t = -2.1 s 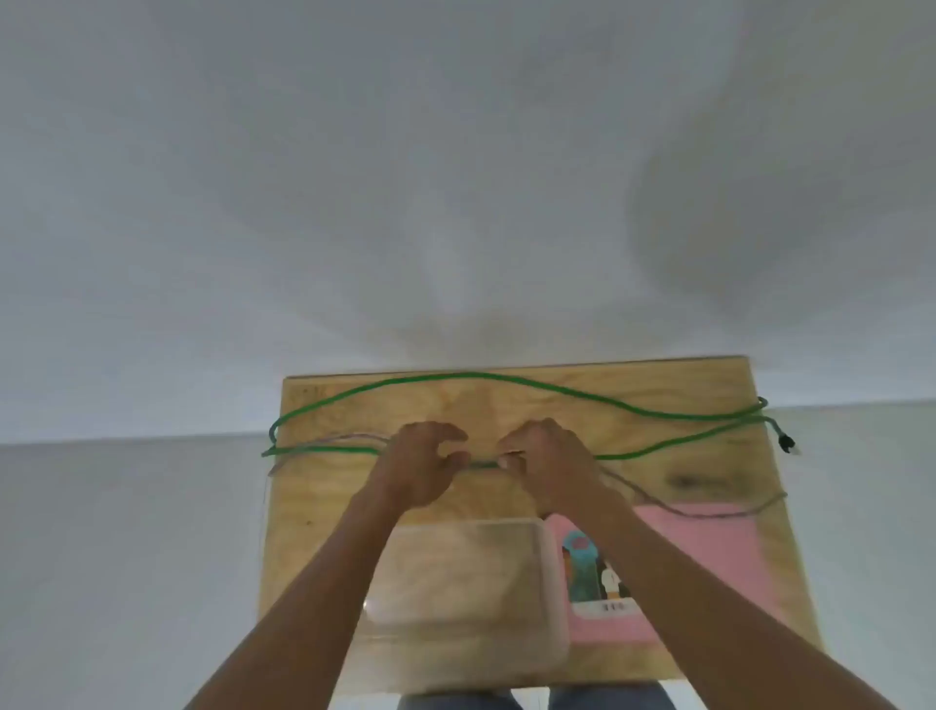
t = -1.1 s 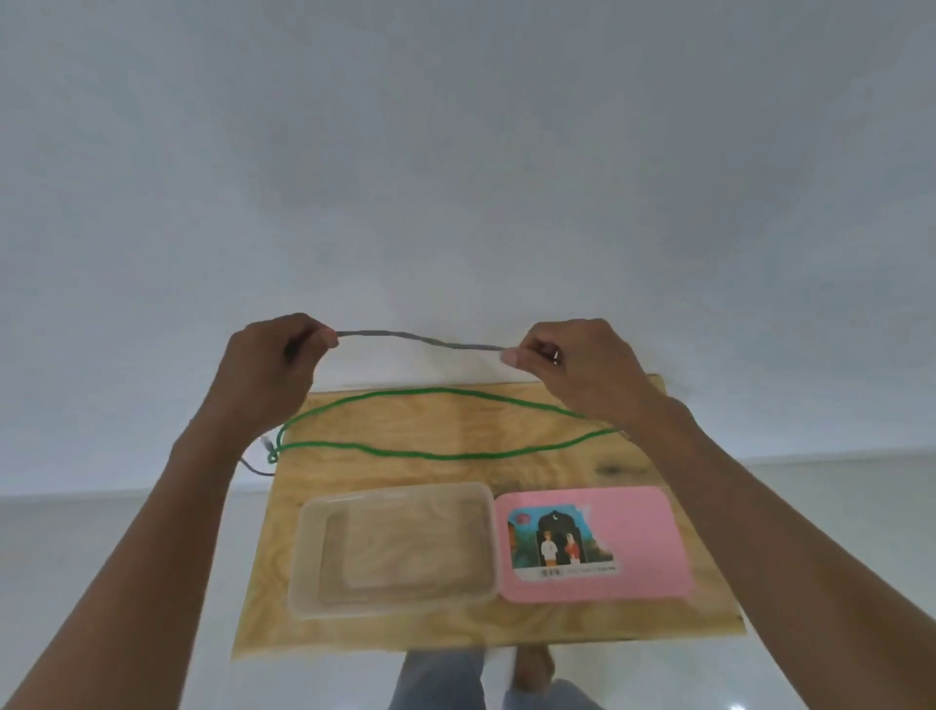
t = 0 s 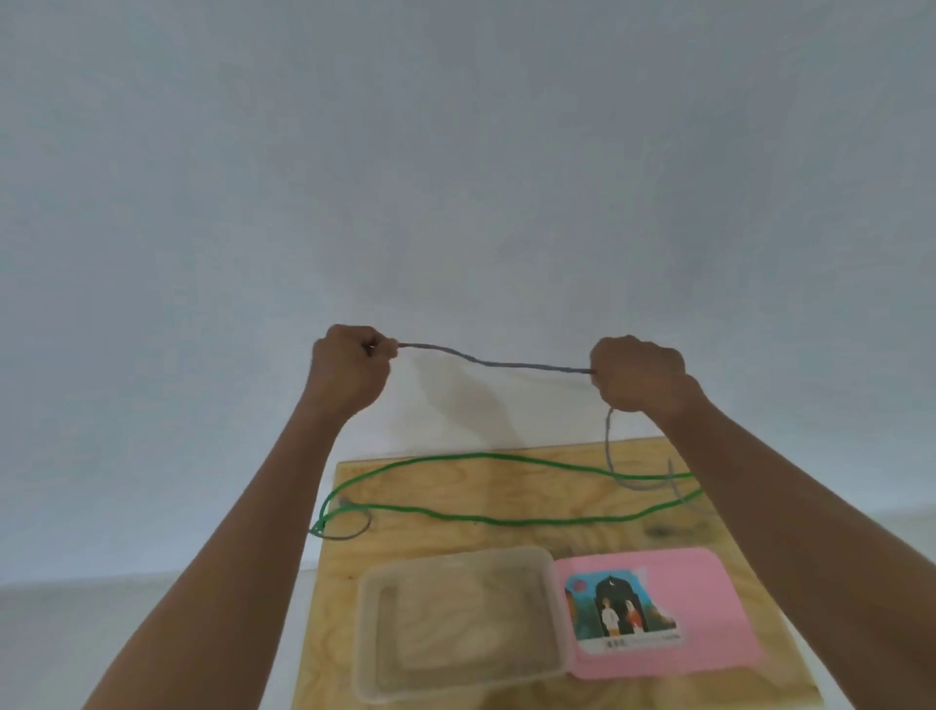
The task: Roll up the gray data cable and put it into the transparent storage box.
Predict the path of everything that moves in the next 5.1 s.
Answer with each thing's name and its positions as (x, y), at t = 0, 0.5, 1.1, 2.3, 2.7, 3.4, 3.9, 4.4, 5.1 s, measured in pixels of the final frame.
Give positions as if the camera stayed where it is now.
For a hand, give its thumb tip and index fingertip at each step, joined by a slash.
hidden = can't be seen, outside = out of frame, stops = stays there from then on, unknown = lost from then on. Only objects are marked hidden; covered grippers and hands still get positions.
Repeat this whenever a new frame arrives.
gray data cable: (490, 363) (512, 225) (552, 183) (546, 105) (556, 174) (632, 223) (545, 224) (482, 304) (475, 278)
left hand: (384, 341)/(391, 351) (493, 401)/(466, 395) (379, 258)/(393, 285) (407, 369)/(415, 387) (392, 291)/(405, 305) (434, 205)/(452, 230) (466, 385)/(463, 383) (448, 348)/(458, 365) (433, 314)/(445, 329)
right hand: (609, 373)/(609, 372) (560, 275)/(557, 306) (482, 282)/(474, 290) (451, 250)/(450, 282) (458, 362)/(494, 350) (432, 375)/(430, 382) (482, 261)/(475, 281) (507, 251)/(502, 275) (442, 375)/(451, 375)

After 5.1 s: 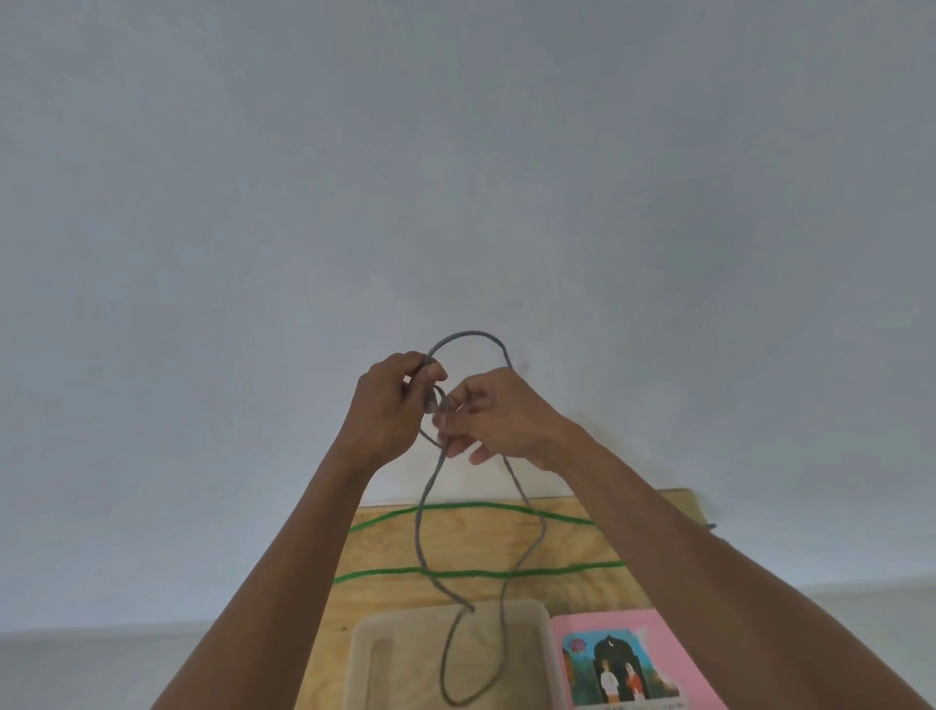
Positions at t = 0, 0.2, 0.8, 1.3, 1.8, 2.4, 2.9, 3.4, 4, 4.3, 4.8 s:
gray data cable: (468, 334) (491, 446) (453, 458) (447, 452) (418, 333) (416, 351) (447, 361) (409, 306) (461, 354) (424, 300) (463, 350)
left hand: (431, 365)/(441, 379) (432, 362)/(447, 356) (449, 330)/(477, 325) (459, 336)/(489, 335) (419, 291)/(438, 278) (426, 322)/(446, 356) (446, 312)/(473, 339) (425, 298)/(441, 300) (463, 297)/(499, 336) (436, 276)/(457, 280) (460, 287)/(505, 344)
right hand: (436, 421)/(446, 421) (476, 362)/(471, 374) (457, 335)/(434, 312) (459, 335)/(431, 340) (424, 367)/(410, 384) (419, 347)/(443, 356) (440, 297)/(436, 311) (428, 374)/(438, 395) (459, 293)/(456, 306) (439, 377)/(424, 389) (471, 288)/(478, 291)

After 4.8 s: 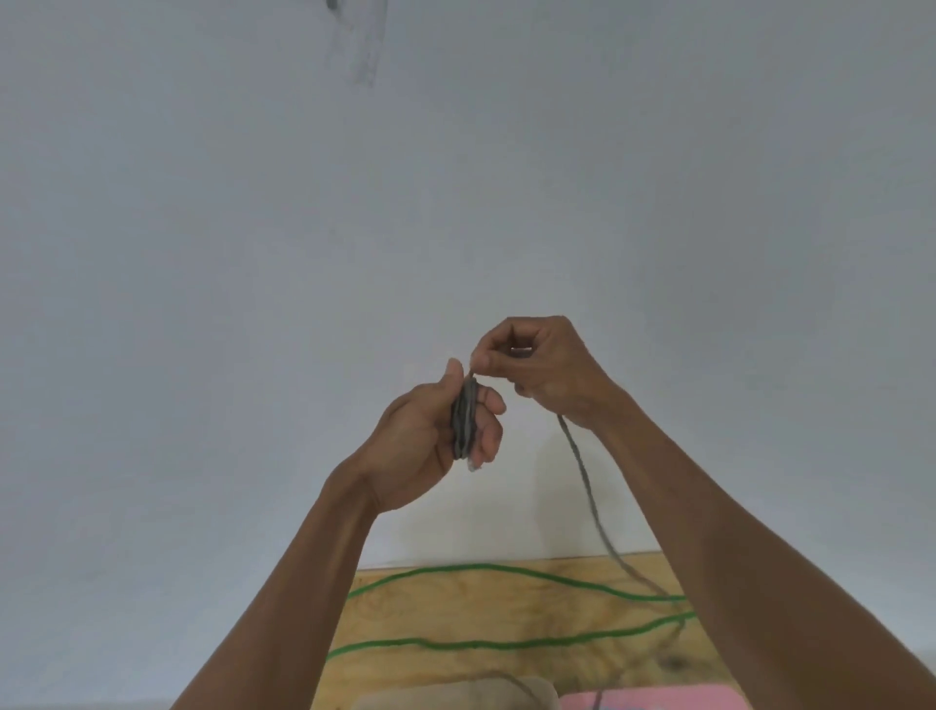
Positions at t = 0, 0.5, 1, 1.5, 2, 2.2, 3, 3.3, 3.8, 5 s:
gray data cable: (464, 419) (445, 381) (460, 428) (466, 414) (425, 378) (447, 406) (434, 377) (452, 431) (476, 388) (461, 381)
left hand: (460, 360)/(503, 413) (451, 353)/(471, 352) (458, 363)/(500, 420) (477, 384)/(505, 396) (449, 381)/(465, 380) (461, 371)/(481, 406) (440, 345)/(469, 348) (463, 368)/(489, 432) (461, 338)/(526, 366) (423, 324)/(475, 403)
right hand: (470, 360)/(477, 361) (451, 435)/(439, 443) (455, 396)/(475, 376) (471, 385)/(464, 391) (453, 426)/(449, 435) (458, 378)/(470, 374) (447, 432)/(453, 456) (457, 397)/(472, 388) (478, 410)/(477, 444) (473, 336)/(457, 383)

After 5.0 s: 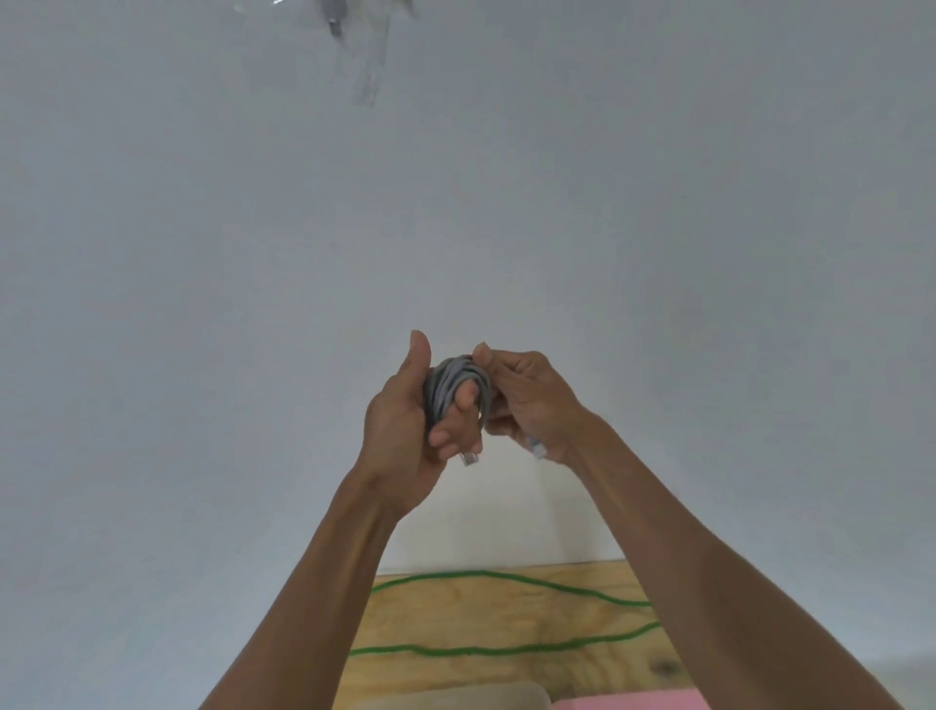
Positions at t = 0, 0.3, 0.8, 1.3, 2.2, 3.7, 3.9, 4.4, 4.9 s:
gray data cable: (456, 386) (439, 382) (445, 378) (437, 389) (441, 392) (426, 407) (431, 406) (431, 400) (435, 410)
left hand: (419, 332)/(469, 408) (407, 323)/(434, 399) (429, 314)/(435, 388) (384, 329)/(396, 398) (390, 336)/(396, 399) (382, 339)/(400, 401) (375, 345)/(386, 397) (371, 346)/(386, 397) (379, 359)/(391, 407)
right hand: (468, 344)/(452, 390) (474, 338)/(436, 386) (449, 351)/(431, 363) (452, 354)/(428, 378) (457, 342)/(449, 342) (434, 372)/(416, 378) (446, 386)/(432, 388) (432, 385)/(420, 377) (432, 380)/(411, 392)

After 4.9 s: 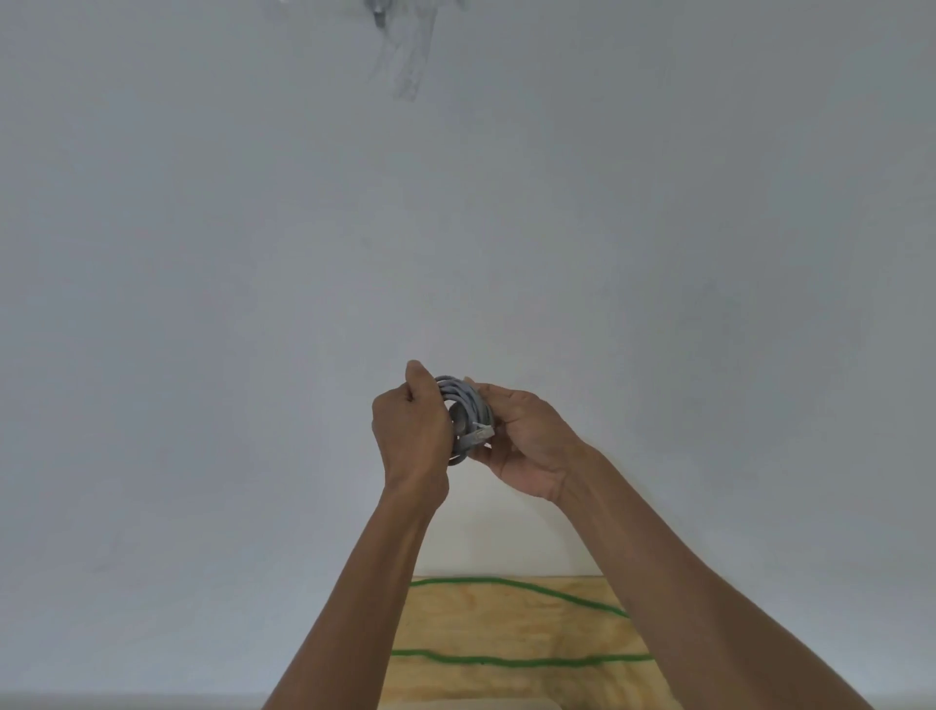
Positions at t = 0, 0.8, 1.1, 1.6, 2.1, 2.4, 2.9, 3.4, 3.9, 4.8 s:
gray data cable: (464, 416) (459, 423) (458, 432) (452, 438) (458, 446) (463, 454) (434, 562) (414, 690) outside outside
left hand: (408, 361)/(420, 412) (414, 347)/(424, 415) (412, 362)/(428, 425) (395, 374)/(424, 425) (414, 373)/(427, 443) (423, 387)/(431, 457) (397, 499)/(404, 556) (343, 630)/(372, 638) outside/(371, 696) outside/(369, 697)
right hand: (462, 385)/(440, 397) (458, 417)/(444, 394) (459, 429)/(449, 391) (455, 439)/(445, 423) (463, 440)/(463, 438) (462, 475)/(457, 429) (445, 554)/(434, 536) (438, 688)/(436, 659) outside outside

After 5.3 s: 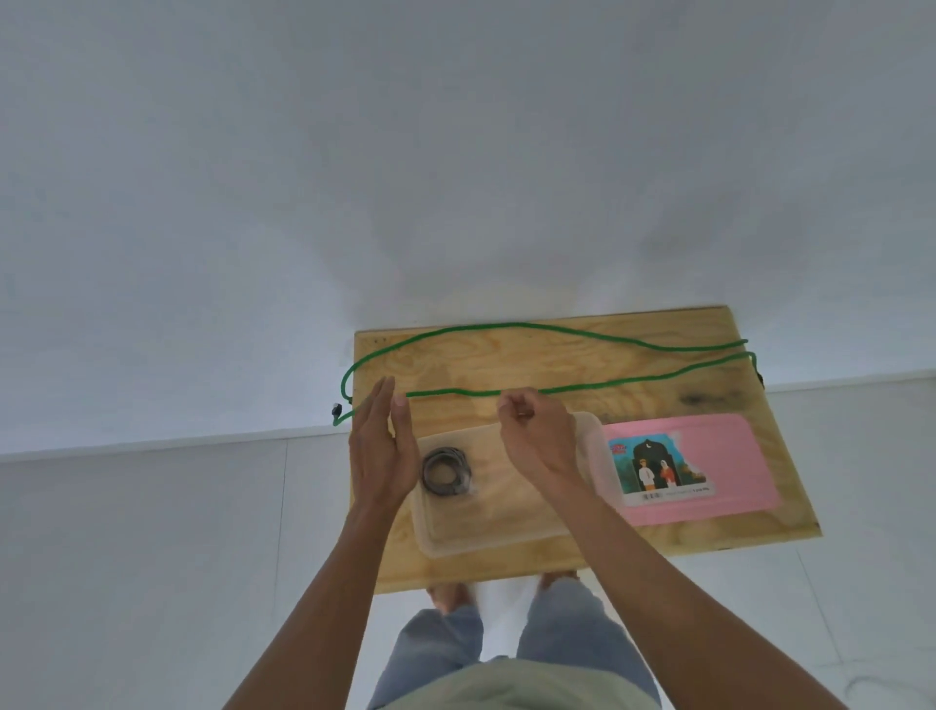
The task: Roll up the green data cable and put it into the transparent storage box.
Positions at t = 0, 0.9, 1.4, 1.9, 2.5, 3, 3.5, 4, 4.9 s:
green data cable: (544, 328) (552, 337) (553, 249) (458, 308) outside (622, 39) (640, 68) (652, 2) (601, 188)
left hand: (398, 395)/(393, 382) (441, 340)/(434, 335) (412, 292)/(412, 296) (277, 357)/(294, 349) (315, 185)/(333, 214) outside/(480, 22) outside outside unknown
right hand: (505, 402)/(496, 408) (536, 339)/(533, 316) (491, 257)/(492, 249) (424, 340)/(392, 323) outside (657, 121)/(641, 90) (628, 183)/(602, 160) (682, 83)/(659, 63) outside

